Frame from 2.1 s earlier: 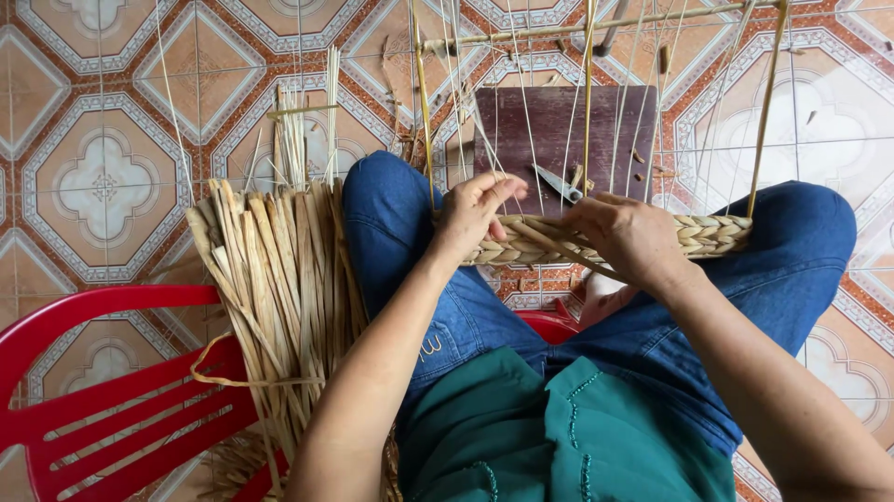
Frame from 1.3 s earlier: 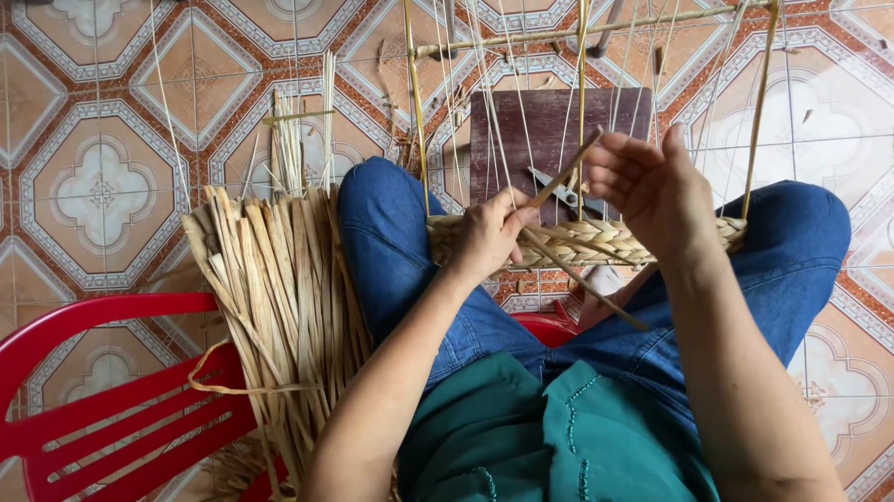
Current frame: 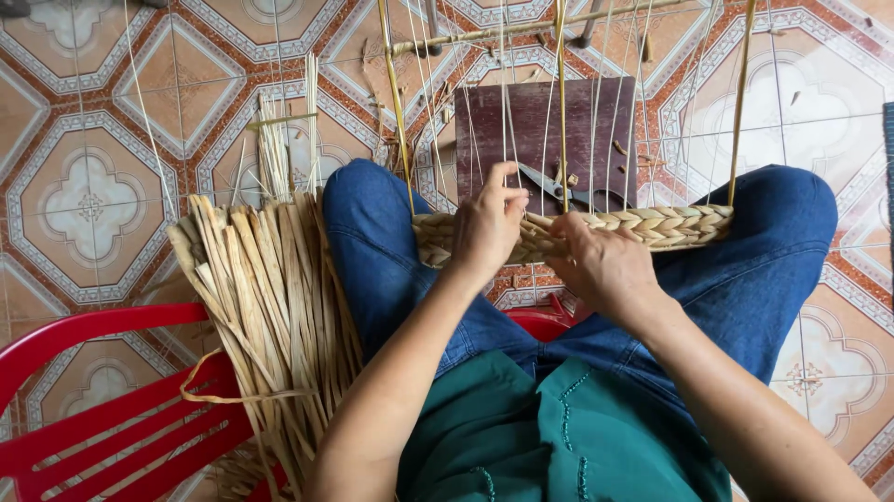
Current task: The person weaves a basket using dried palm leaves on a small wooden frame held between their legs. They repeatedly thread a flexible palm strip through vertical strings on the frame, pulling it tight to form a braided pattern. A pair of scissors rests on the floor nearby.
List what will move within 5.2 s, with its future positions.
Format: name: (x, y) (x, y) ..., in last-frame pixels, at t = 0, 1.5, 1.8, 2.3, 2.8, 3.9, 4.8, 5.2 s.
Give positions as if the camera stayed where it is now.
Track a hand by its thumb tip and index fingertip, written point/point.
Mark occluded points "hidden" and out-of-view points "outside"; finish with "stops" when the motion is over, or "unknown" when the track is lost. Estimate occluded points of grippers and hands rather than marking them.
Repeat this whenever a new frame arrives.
short dried palm strip: (552, 230) (571, 224) (580, 217) (577, 240) (577, 231) (591, 248) stops
left hand: (528, 195)/(517, 171) (526, 176)/(528, 182) (552, 193)/(543, 174) (554, 203)/(548, 206) (549, 202)/(550, 199) (518, 191)/(512, 194) (291, 279)/(276, 284) (255, 249)/(252, 237)
right hand: (547, 258)/(566, 234) (591, 220)/(592, 216) (588, 233)/(609, 218) (562, 168)/(562, 147) (575, 188)/(581, 158) (602, 214)/(605, 216) (608, 222)/(604, 220) (659, 181)/(654, 170)

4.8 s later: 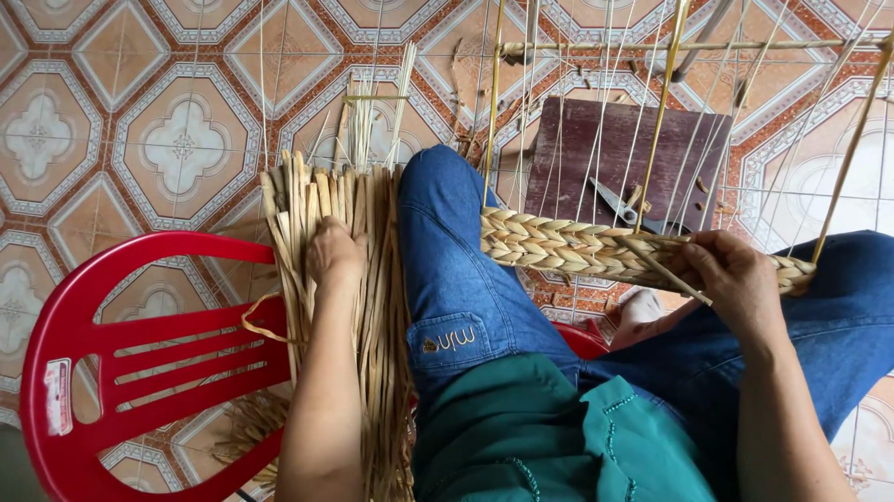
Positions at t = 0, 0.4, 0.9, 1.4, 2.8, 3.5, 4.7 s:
long tan dried palm strip: hidden (349, 152) outside outside (866, 321) (876, 261) (720, 288)
short dried palm strip: (664, 271) (664, 271) (664, 271) (640, 299) hidden hidden hidden
left hand: (360, 237)/(346, 239) (350, 196)/(349, 185) (638, 236)/(646, 219) (639, 257)/(650, 250) (621, 214)/(629, 207) (631, 243)/(658, 222) (653, 223)/(658, 220)
right hand: (690, 247)/(685, 245) (763, 214)/(759, 203) (817, 265)/(813, 236) (889, 291)/(887, 262) (652, 230)/(649, 226) (669, 263)/(671, 240) (740, 216)/(742, 209)

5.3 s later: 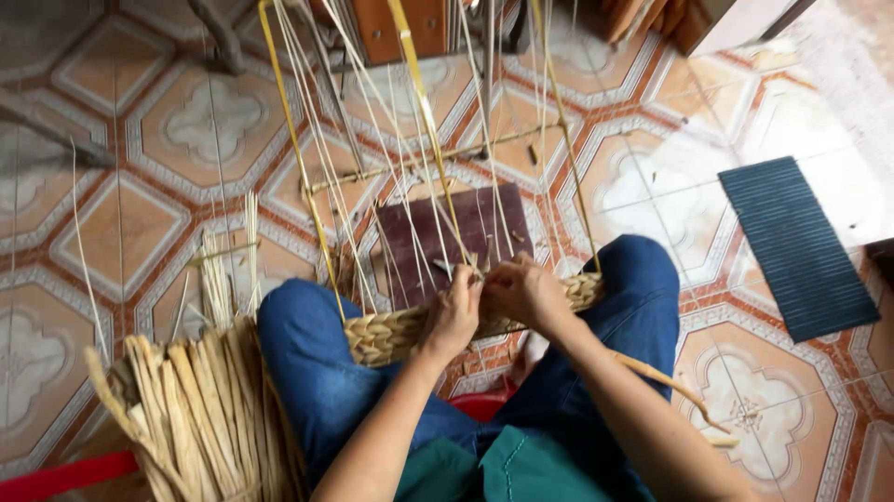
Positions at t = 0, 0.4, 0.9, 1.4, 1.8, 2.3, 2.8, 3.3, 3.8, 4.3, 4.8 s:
basket frame with strings and braided weave: (454, 223) (438, 226) (430, 229) (461, 209) (453, 219) (451, 222) (451, 222) (438, 230) (443, 227) stops
long tan dried palm strip: (645, 371) (662, 387) (577, 337) (505, 295) (528, 317) (531, 318) (531, 318) (598, 347) (551, 331) stops
long pale dried palm strip: hidden hidden hidden hidden hidden (137, 348) (654, 203) (652, 231) (651, 252) stops
left hand: (477, 282)/(475, 279) (476, 290)/(483, 291) (474, 293)/(479, 293) (231, 339)/(230, 329) (232, 407)/(228, 407) (156, 386)/(167, 384) (461, 290)/(459, 269) (488, 284)/(478, 287) (480, 293)/(475, 288) (482, 281)/(477, 279) (482, 281)/(481, 278)
right hand: (486, 289)/(493, 277) (480, 304)/(475, 290) (484, 316)/(493, 293) (517, 285)/(524, 272) (515, 284)/(513, 276) (516, 264)/(512, 256) (654, 231)/(645, 218) (615, 240)/(607, 249) (500, 283)/(492, 269) (493, 280)/(497, 272) (481, 257)/(481, 261)

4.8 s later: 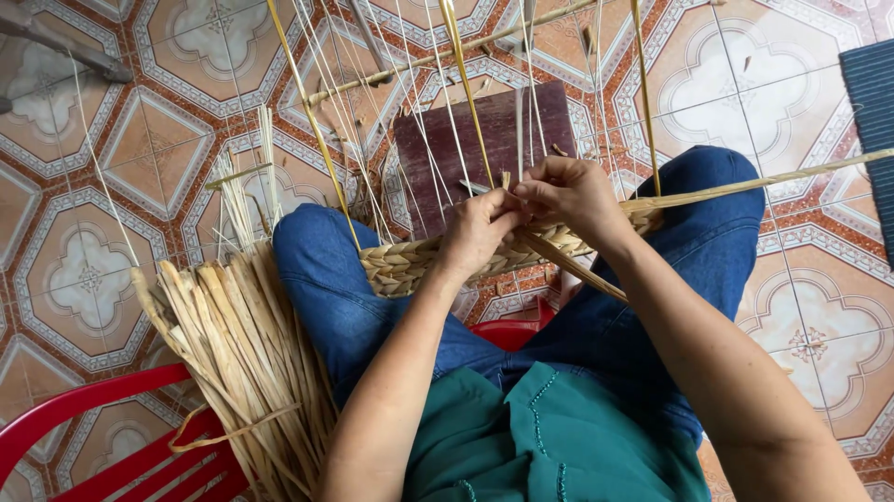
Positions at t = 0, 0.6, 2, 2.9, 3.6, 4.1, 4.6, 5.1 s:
long tan dried palm strip: (594, 279) (604, 284) (641, 309) (597, 120) (658, 212) (695, 217) (684, 222) (687, 181)
long pale dried palm strip: (740, 185) (737, 182) (714, 188) (722, 214) (651, 314) (598, 260) (785, 240) (759, 224)
left hand: (523, 214)/(522, 210) (524, 215)/(523, 212) (527, 204)/(525, 201) (531, 216)/(532, 207) (540, 208)/(548, 203) (541, 199)/(534, 191) (540, 201)/(545, 201) (540, 217)/(542, 199)
right hand: (523, 187)/(523, 191) (550, 185)/(556, 176) (681, 135)/(681, 115) (544, 208)/(535, 201) (591, 213)/(612, 199) (567, 255)/(577, 215) (594, 216)/(586, 209) (599, 188)/(608, 178)

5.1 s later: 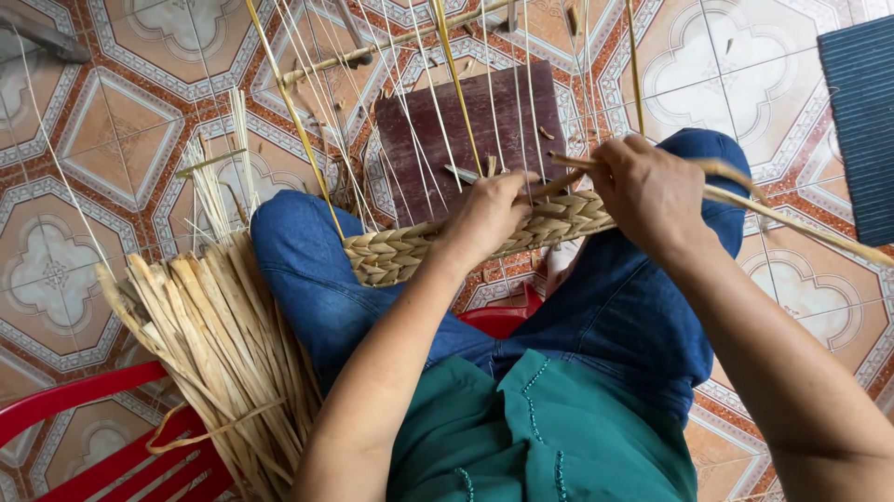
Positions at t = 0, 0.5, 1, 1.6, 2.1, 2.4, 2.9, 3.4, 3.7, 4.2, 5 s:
long tan dried palm strip: (684, 166) (458, 85) (528, 383) (497, 364) (682, 338) (707, 345) (728, 370) (676, 319) (668, 324) (632, 326) (647, 350)
long pale dried palm strip: (754, 209) (736, 235) (730, 228) (733, 264) (780, 280) (736, 281) (723, 273) (686, 246) (667, 235) (676, 234) (677, 206)
left hand: (531, 205)/(533, 187) (500, 181)/(496, 182) (498, 241)/(509, 221) (487, 214)/(485, 190) (475, 203)/(476, 194) (505, 205)/(496, 195) (482, 216)/(483, 209) (483, 200)/(479, 192) (487, 195)/(483, 188) (480, 197)/(479, 183) (484, 205)/(485, 185)
right hand: (592, 174)/(601, 164) (555, 208)/(571, 200) (562, 191)/(577, 186) (563, 231)/(560, 190) (630, 243)/(605, 241) (643, 273)/(645, 257) (599, 270)/(599, 248) (566, 202)/(563, 188) (532, 204)/(524, 190) (508, 193)/(512, 189) (524, 227)/(534, 199)

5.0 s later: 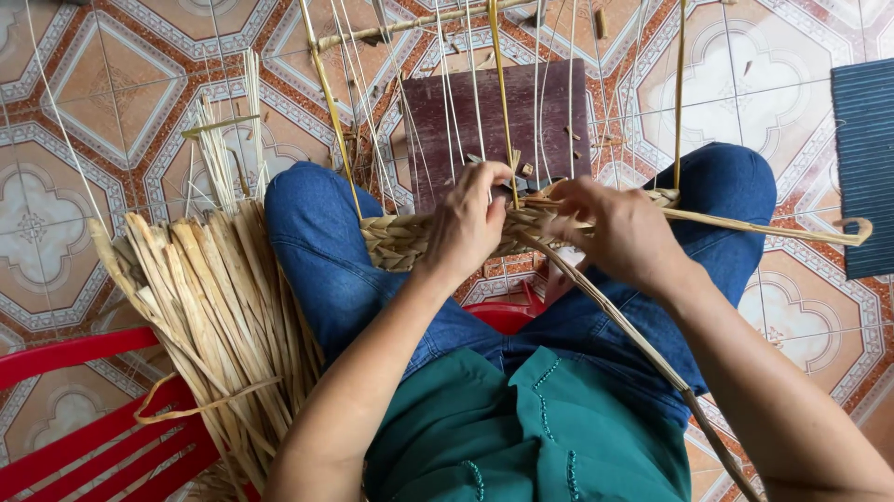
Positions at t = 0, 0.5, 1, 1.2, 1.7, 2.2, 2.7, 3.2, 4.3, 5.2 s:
long tan dried palm strip: (657, 360) (660, 366) (659, 363) (662, 366) (678, 364) (706, 288) (736, 208) (731, 200) (710, 270) (689, 254)
long pale dried palm strip: (705, 219) (725, 249) (746, 322) (666, 279) (715, 303) (690, 279) (654, 267) (654, 293) (594, 91) (736, 183)
left hand: (504, 201)/(507, 181) (526, 196)/(529, 196) (536, 184)/(537, 192) (534, 198)/(547, 188) (541, 185)/(538, 172) (539, 188)/(534, 171) (538, 200)/(528, 194) (535, 208)/(527, 200) (541, 196)/(542, 188) (555, 190)/(550, 172)
right hand: (547, 227)/(558, 199) (559, 213)/(559, 202) (554, 191)/(553, 189) (559, 209)/(562, 194) (575, 268)/(574, 249) unknown

